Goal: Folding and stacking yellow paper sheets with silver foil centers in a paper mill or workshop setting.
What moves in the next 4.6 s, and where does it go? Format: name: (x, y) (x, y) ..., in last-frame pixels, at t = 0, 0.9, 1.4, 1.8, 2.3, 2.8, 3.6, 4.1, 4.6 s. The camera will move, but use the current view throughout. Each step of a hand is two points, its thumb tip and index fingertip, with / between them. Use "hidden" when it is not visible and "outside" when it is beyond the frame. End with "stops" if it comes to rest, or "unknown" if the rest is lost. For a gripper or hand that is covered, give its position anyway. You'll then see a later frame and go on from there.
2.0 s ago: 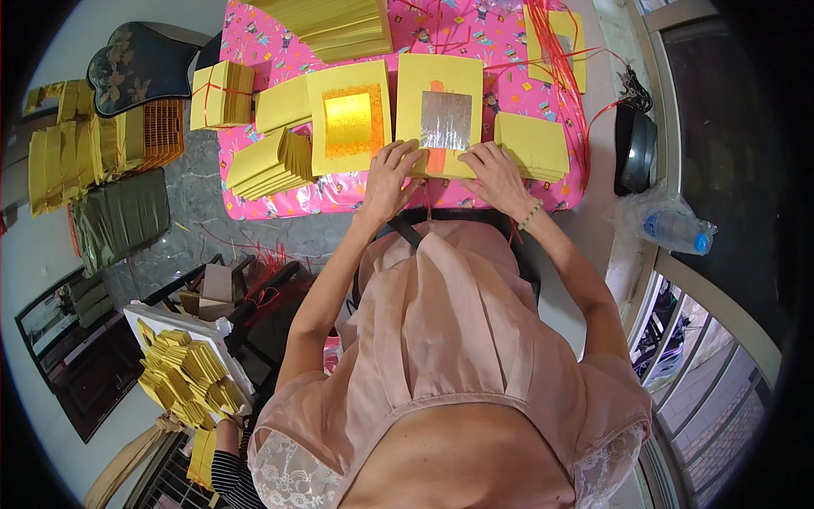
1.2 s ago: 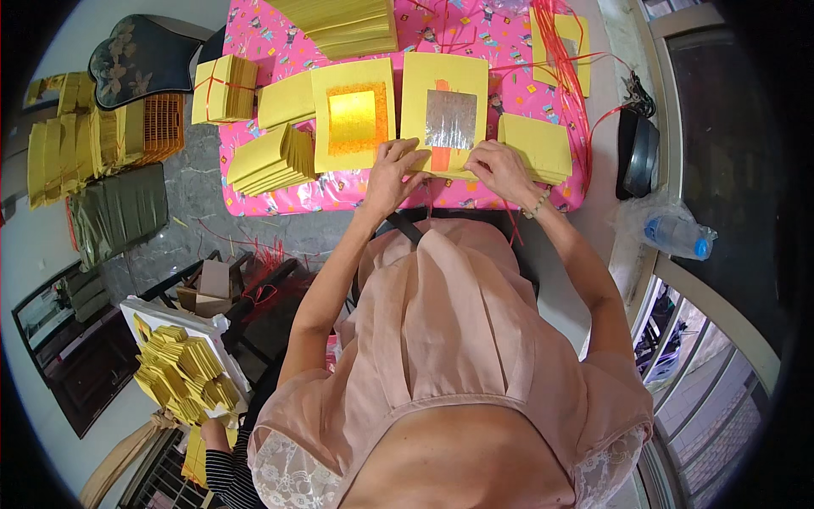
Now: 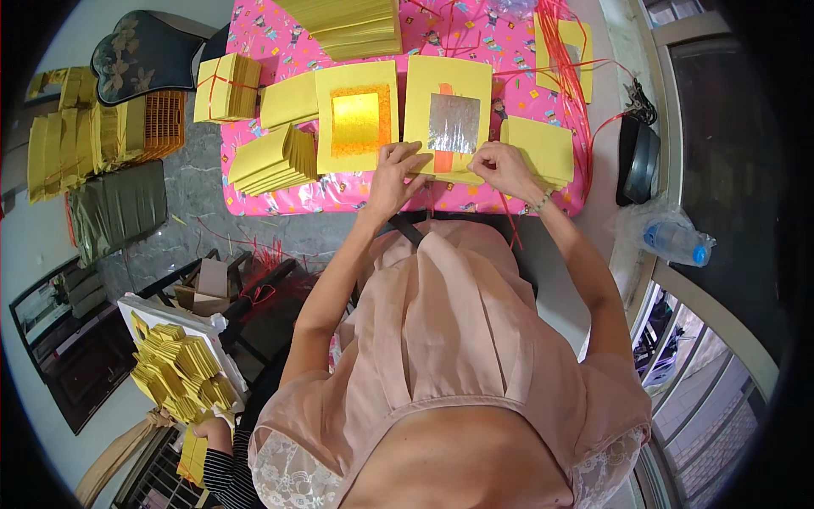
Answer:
bunch of yellow paper sheets with silver foil: (448, 117) (448, 116) (447, 116) (448, 116) (447, 117) (448, 114) (449, 106) (449, 87) (449, 88)
left hand: (424, 180)/(427, 157) (433, 180)/(429, 157) (433, 177)/(432, 163) (433, 175)/(433, 161) (433, 176)/(433, 161) (432, 175)/(431, 158) (448, 155)/(454, 123) (465, 142)/(463, 100) (466, 140)/(463, 98)
right hand: (472, 166)/(479, 169) (473, 166)/(480, 170) (472, 174)/(479, 170) (473, 172)/(480, 169) (472, 169)/(479, 167) (472, 166)/(481, 165) (475, 101)/(479, 98) (467, 68)/(469, 59) (448, 70)/(447, 61)

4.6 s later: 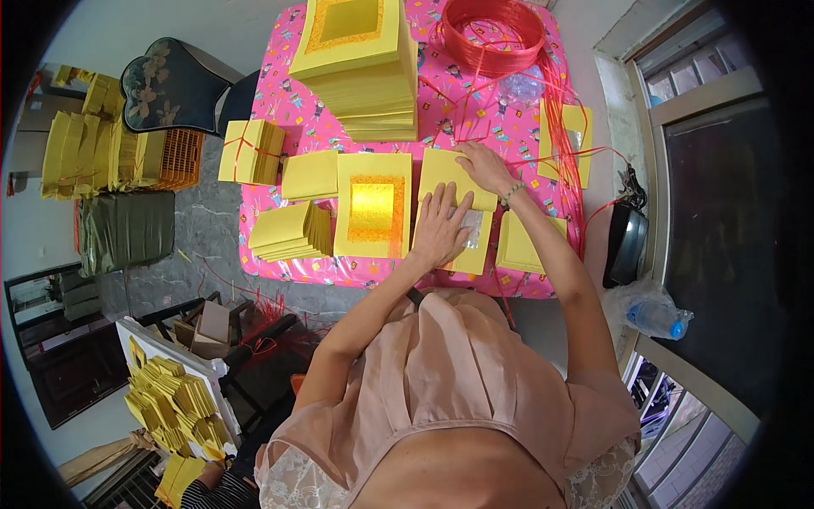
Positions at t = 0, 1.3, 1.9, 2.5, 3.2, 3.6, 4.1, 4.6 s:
bunch of yellow paper sheets with silver foil: (458, 179) (457, 180) (457, 181) (457, 182) (457, 182) (453, 179) (455, 178) (452, 202)
left hand: (470, 230)/(471, 193) (469, 234)/(469, 196) (468, 242)/(466, 202) (466, 251)/(464, 205) (453, 231)/(449, 195) (448, 229)/(445, 199) (444, 221)/(443, 194) (452, 186)/(442, 156)
right hand: (458, 161)/(458, 150) (457, 163)/(458, 152) (458, 165)/(458, 152) (467, 241)/(469, 203) (479, 222)/(494, 208) (474, 202)/(487, 208) (473, 203)/(482, 209) (481, 224)/(495, 222)

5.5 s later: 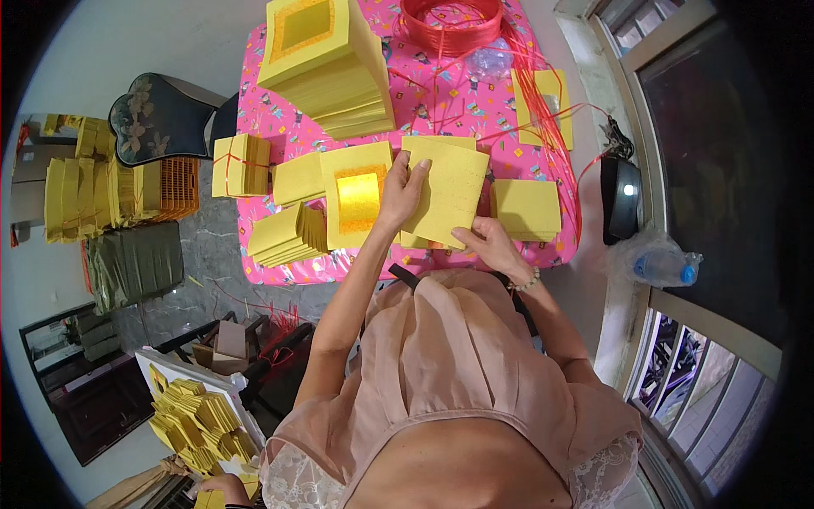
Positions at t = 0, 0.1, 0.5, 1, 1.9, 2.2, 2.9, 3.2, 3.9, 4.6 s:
bunch of yellow paper sheets with silver foil: (444, 192) (445, 196) (454, 227) (483, 237) (527, 207) (527, 211) (523, 212) stops
left hand: (427, 161)/(429, 152) (425, 165)/(425, 158) (432, 194)/(428, 192) (468, 207)/(459, 205) (505, 197)/(499, 177) (502, 200)/(499, 181) (472, 212)/(476, 195) (424, 247)/(422, 225) (420, 248)/(421, 231) (422, 248)/(422, 233)
right hand: (455, 231)/(450, 229) (454, 235)/(449, 235) (477, 227)/(472, 229) (499, 238)/(489, 231) (541, 221)/(540, 223) (542, 227)/(554, 226) (510, 229)/(528, 205) (515, 221)/(530, 198) (465, 248)/(466, 241) (466, 233)/(471, 235)

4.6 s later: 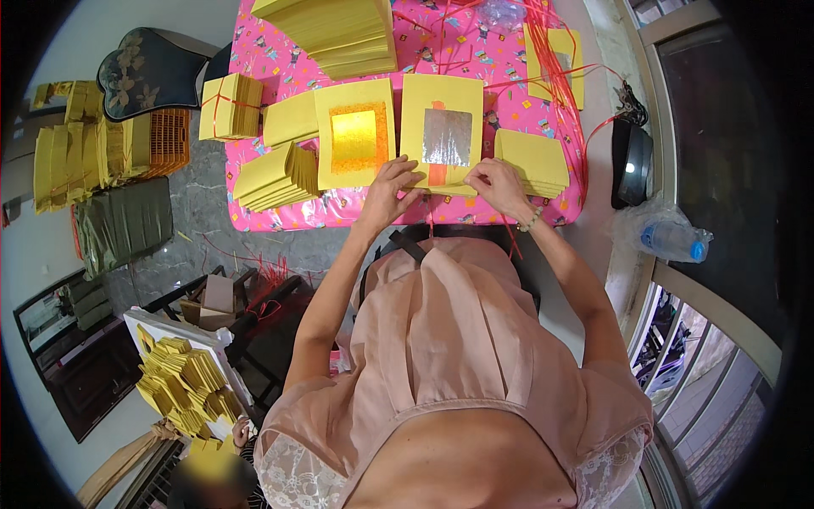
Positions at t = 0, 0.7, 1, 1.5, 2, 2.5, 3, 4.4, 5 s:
bunch of yellow paper sheets with silver foil: (441, 132) (442, 132) (441, 130) (442, 131) (441, 125) (443, 103) stops

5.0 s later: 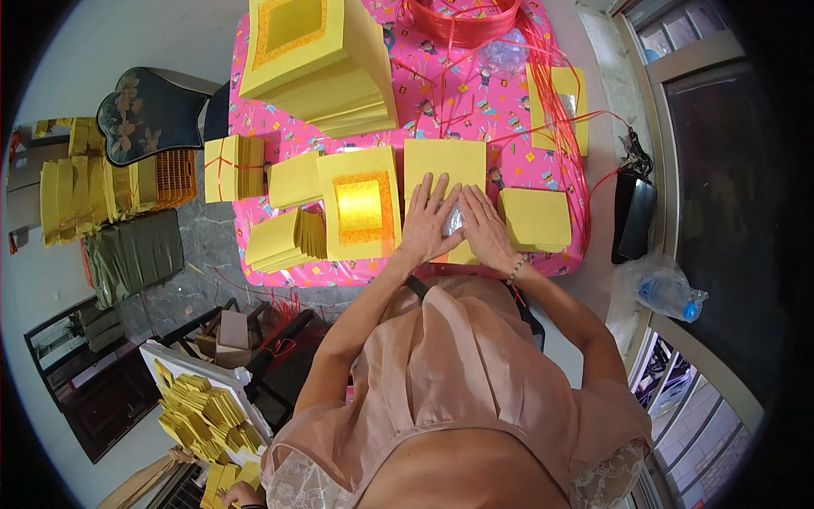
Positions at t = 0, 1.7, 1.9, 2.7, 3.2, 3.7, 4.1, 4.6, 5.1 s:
bunch of yellow paper sheets with silver foil: (445, 171) (444, 157) (449, 159) (525, 212) (527, 212) (530, 213) stops
left hand: (462, 230)/(458, 186) (407, 165)/(390, 152) (423, 167)/(406, 149) (504, 223)/(492, 202) (503, 226)/(492, 194) (454, 256)/(463, 233) (425, 259)/(427, 236) stops
right hand: (467, 228)/(463, 196) (466, 192)/(461, 178) (484, 187)/(483, 167) (550, 223)/(559, 211) (552, 225)/(567, 214) (555, 222)/(561, 210) (470, 261)/(470, 242) (469, 253)/(475, 248) (472, 242)/(477, 242)

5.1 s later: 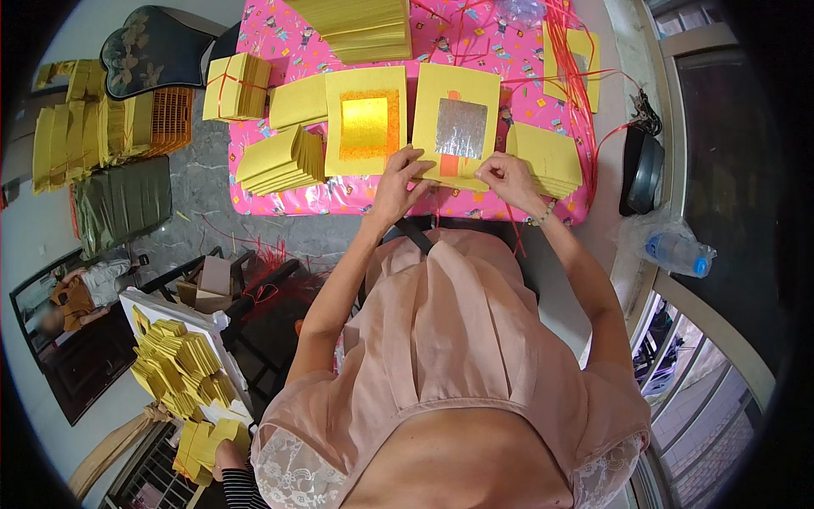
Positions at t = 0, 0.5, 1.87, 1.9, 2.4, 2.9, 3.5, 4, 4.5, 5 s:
bunch of yellow paper sheets with silver foil: (455, 125) (456, 125) (455, 123) (455, 123) (456, 121) (455, 122) (455, 122) (455, 120) (456, 115) (459, 93)
left hand: (429, 184)/(431, 164) (429, 184)/(431, 164) (431, 179)/(430, 164) (431, 178)/(430, 164) (429, 172)/(429, 163) (428, 171)/(428, 164) (428, 172)/(429, 163) (436, 179)/(432, 162) (436, 168)/(438, 146) (462, 153)/(470, 113)
right hand: (478, 174)/(483, 176) (477, 172)/(483, 175) (475, 173)/(484, 173) (475, 173)/(483, 173) (485, 197)/(490, 178) (487, 194)/(491, 186) (486, 190)/(491, 183) (483, 176)/(491, 168) (472, 153)/(472, 141) (483, 86)/(487, 79)

